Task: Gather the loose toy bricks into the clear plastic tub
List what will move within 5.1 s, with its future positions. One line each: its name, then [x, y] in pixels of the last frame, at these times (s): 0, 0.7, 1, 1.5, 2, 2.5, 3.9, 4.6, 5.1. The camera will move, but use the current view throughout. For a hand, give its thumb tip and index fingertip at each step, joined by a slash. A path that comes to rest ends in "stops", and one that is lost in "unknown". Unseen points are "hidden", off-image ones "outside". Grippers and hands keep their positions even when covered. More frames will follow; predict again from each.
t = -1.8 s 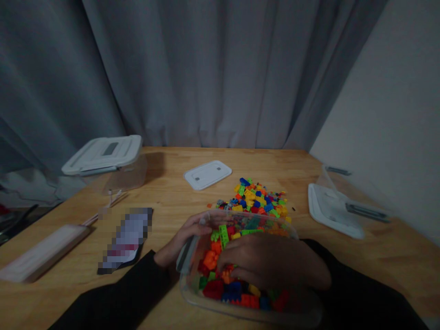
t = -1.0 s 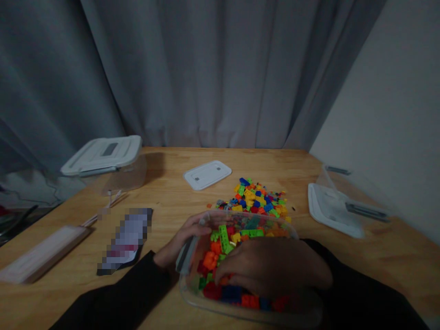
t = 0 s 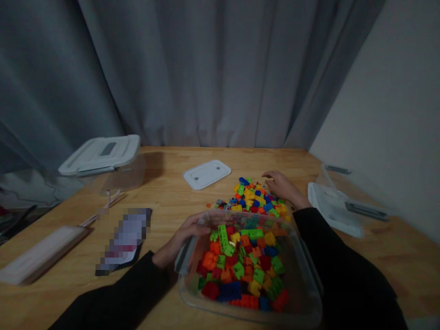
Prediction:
orange square toy brick: hidden hidden hidden hidden hidden [262, 185] [261, 181] [253, 198] [245, 252]
right hand: [268, 181]/[262, 177] [265, 191]/[260, 191] [265, 191]/[260, 190] [266, 192]/[260, 188] [265, 190]/[260, 186] [266, 188]/[259, 183] [267, 183]/[259, 177] [256, 200]/[249, 196] [250, 257]/[244, 256]

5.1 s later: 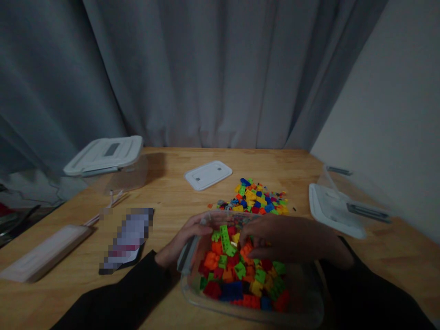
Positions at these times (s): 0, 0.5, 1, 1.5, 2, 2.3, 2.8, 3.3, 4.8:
orange square toy brick: [247, 251] [248, 263] [251, 286] [249, 297] stops
right hand: [252, 256]/[245, 256] [253, 263]/[248, 265] [256, 289]/[253, 288] [252, 243]/[246, 237] [266, 177]/[262, 174] [264, 188]/[259, 185] [263, 189]/[259, 185] [264, 190]/[259, 185] [259, 187]/[256, 177]

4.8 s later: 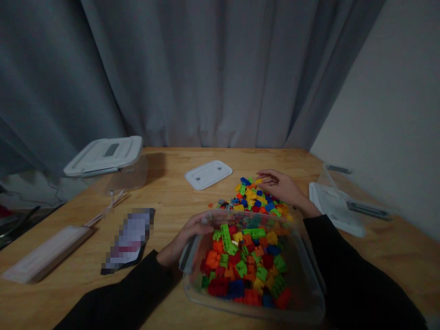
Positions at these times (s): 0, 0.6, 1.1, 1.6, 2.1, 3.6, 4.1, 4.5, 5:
yellow toy brick: [258, 182] [253, 261] [260, 286] [268, 299] stops
right hand: [260, 186]/[257, 176] [259, 273]/[251, 255] [268, 298]/[255, 277] [267, 299]/[254, 278] [281, 189]/[279, 190] [276, 204]/[273, 202] [278, 202]/[276, 200] [278, 199]/[277, 197] [281, 196]/[280, 192]

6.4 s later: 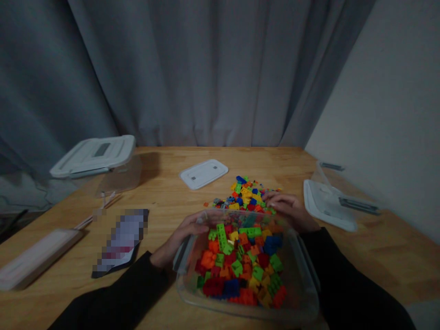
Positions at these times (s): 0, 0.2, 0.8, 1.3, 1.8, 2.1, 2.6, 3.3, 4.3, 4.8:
right hand: [272, 205]/[269, 206] [283, 185]/[280, 185] [276, 199]/[280, 195] [276, 202]/[281, 204] [276, 204]/[281, 206] [278, 204]/[282, 206] [282, 205]/[282, 205] [281, 196]/[275, 197] [275, 196]/[278, 191] [274, 195]/[278, 192]

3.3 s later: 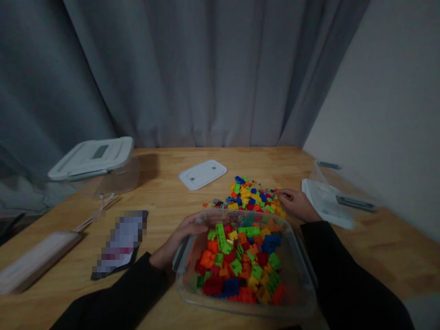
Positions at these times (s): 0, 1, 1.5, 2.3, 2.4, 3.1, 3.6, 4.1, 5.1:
yellow square toy brick: [276, 196] [275, 192] [275, 193] [266, 213] [267, 216] [264, 227] [264, 247] stops
right hand: [279, 195]/[274, 196] [274, 195]/[276, 191] [272, 195]/[276, 191] [268, 217]/[266, 210] [269, 222]/[267, 214] [267, 228]/[262, 223] [266, 208]/[262, 204] [274, 193]/[273, 192] [269, 202]/[269, 203]

